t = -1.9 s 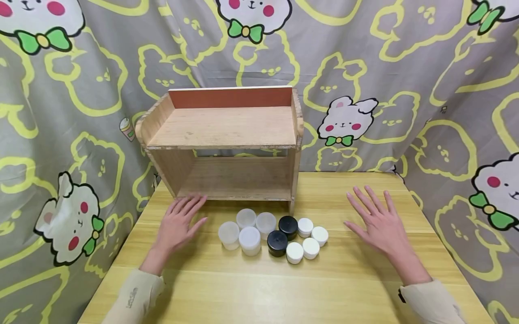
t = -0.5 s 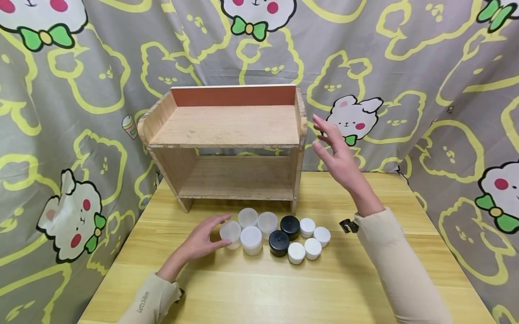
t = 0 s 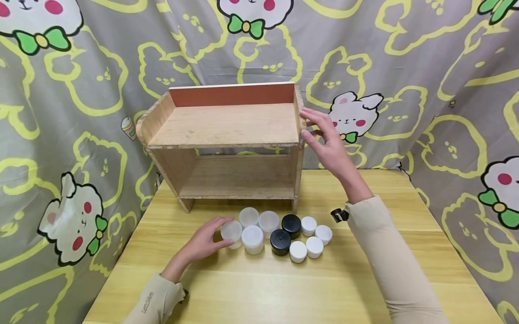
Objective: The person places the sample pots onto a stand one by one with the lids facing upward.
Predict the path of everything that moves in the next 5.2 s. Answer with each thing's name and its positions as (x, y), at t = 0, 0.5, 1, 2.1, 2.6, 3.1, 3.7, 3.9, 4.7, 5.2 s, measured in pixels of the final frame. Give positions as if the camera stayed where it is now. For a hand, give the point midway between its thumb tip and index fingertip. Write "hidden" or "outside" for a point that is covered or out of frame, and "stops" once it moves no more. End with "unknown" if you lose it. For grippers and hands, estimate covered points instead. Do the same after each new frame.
translucent plastic sample pot: (232, 234) (232, 234) (232, 234) (229, 225) (231, 214) (230, 203) (218, 157) (211, 136) (203, 93) (195, 87)
left hand: (234, 231) (234, 233) (234, 232) (231, 223) (232, 212) (230, 200) (217, 154) (209, 130) (202, 81) (193, 73)

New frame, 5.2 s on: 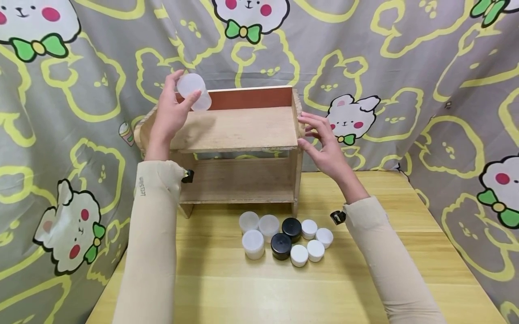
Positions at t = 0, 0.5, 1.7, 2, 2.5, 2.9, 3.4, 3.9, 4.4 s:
translucent plastic sample pot: (194, 92) (183, 101) (185, 107) stops
left hand: (191, 78) (180, 88) (178, 95) (178, 96) (178, 96) (177, 95) (174, 90) (203, 120) (236, 182)

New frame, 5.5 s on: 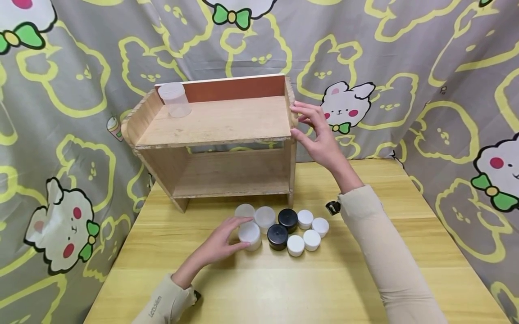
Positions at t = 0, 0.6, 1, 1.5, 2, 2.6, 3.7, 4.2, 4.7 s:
translucent plastic sample pot: (250, 236) (251, 238) (251, 238) (251, 238) (250, 239) (247, 223) (214, 169) (195, 134) (179, 112)
left hand: (252, 233) (252, 238) (252, 238) (252, 239) (252, 239) (248, 225) (209, 168) (189, 130) (173, 105)

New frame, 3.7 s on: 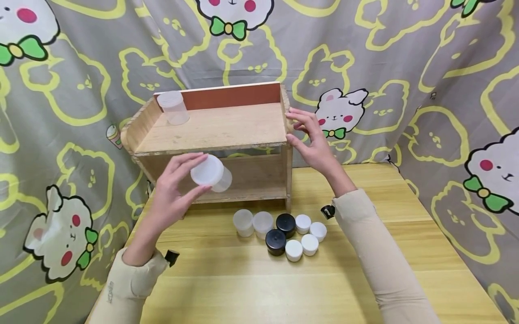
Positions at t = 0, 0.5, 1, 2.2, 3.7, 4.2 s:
translucent plastic sample pot: (212, 174) (193, 141) (177, 120) (161, 118) stops
left hand: (207, 173) (187, 137) (172, 113) (154, 105) (149, 110) (183, 144)

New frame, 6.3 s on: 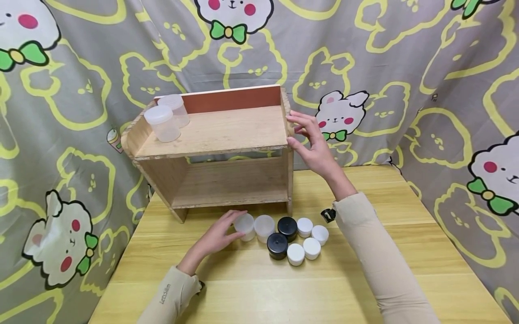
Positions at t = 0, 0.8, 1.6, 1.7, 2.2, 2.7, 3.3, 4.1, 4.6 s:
translucent plastic sample pot: (245, 226) (244, 220) (235, 196) (233, 192) (223, 155) (207, 113) (200, 95) (200, 104) (200, 107)
left hand: (246, 223) (245, 217) (234, 194) (231, 189) (218, 151) (204, 105) (196, 84) (195, 91) (195, 93)

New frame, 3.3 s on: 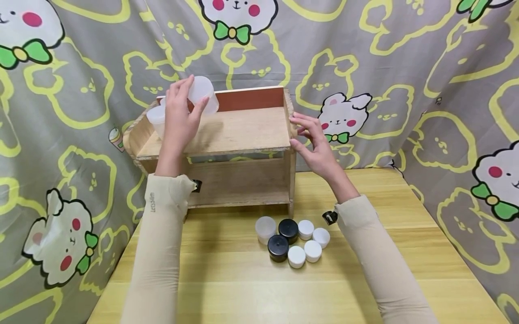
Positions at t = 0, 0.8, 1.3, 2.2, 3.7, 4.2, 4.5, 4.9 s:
translucent plastic sample pot: (203, 95) (202, 104) (202, 107) stops
translucent plastic sample pot: (266, 229) (266, 229) (266, 229) (266, 229) (266, 229) (266, 229) (266, 228) (262, 217)
left hand: (199, 84) (198, 91) (197, 93) (195, 96) (267, 226) (270, 229) (269, 227) (265, 214)

